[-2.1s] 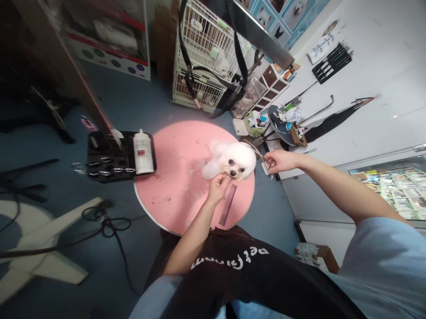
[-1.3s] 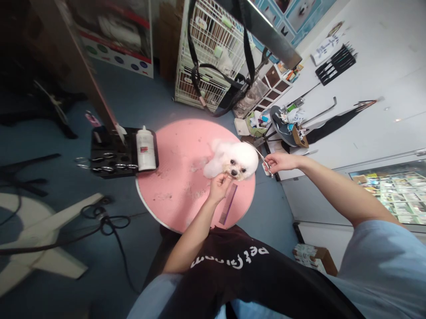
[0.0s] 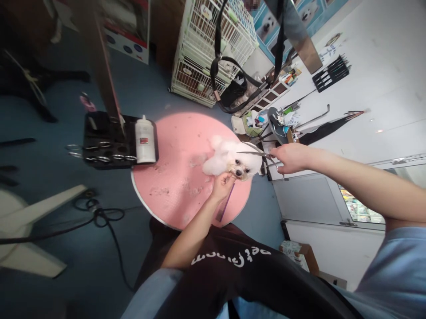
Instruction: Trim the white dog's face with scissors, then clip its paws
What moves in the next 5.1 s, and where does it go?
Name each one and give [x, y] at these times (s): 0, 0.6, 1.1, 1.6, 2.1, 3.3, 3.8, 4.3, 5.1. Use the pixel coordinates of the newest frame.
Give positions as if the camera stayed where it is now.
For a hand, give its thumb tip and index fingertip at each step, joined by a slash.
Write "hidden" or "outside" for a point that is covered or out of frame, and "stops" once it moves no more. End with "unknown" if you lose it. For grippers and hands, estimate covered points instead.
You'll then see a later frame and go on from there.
curved metal grooming scissors: [262, 155] [263, 151] [265, 151] [266, 153] [267, 159] [241, 191] [241, 189] [240, 189] [237, 188]
left hand: [236, 175]/[232, 183] [238, 177]/[234, 184] [237, 179]/[234, 184] [235, 180]/[234, 186] [232, 180]/[229, 186] [239, 173]/[240, 181] [241, 172]/[243, 178] [242, 169]/[243, 176] [239, 168]/[239, 175]
right hand: [282, 165]/[275, 159] [281, 164]/[279, 161] [281, 163]/[278, 158] [278, 167]/[277, 161] [276, 170]/[275, 166] [242, 202]/[238, 195] [239, 196]/[235, 189] [240, 194]/[237, 189] [235, 193]/[230, 186]

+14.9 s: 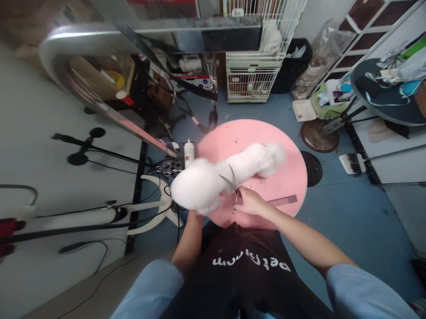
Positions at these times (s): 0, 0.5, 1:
curved metal grooming scissors: [234, 187] [227, 190] [221, 191]
right hand: [239, 202]/[236, 195] [223, 206]/[223, 200] [208, 207]/[214, 200]

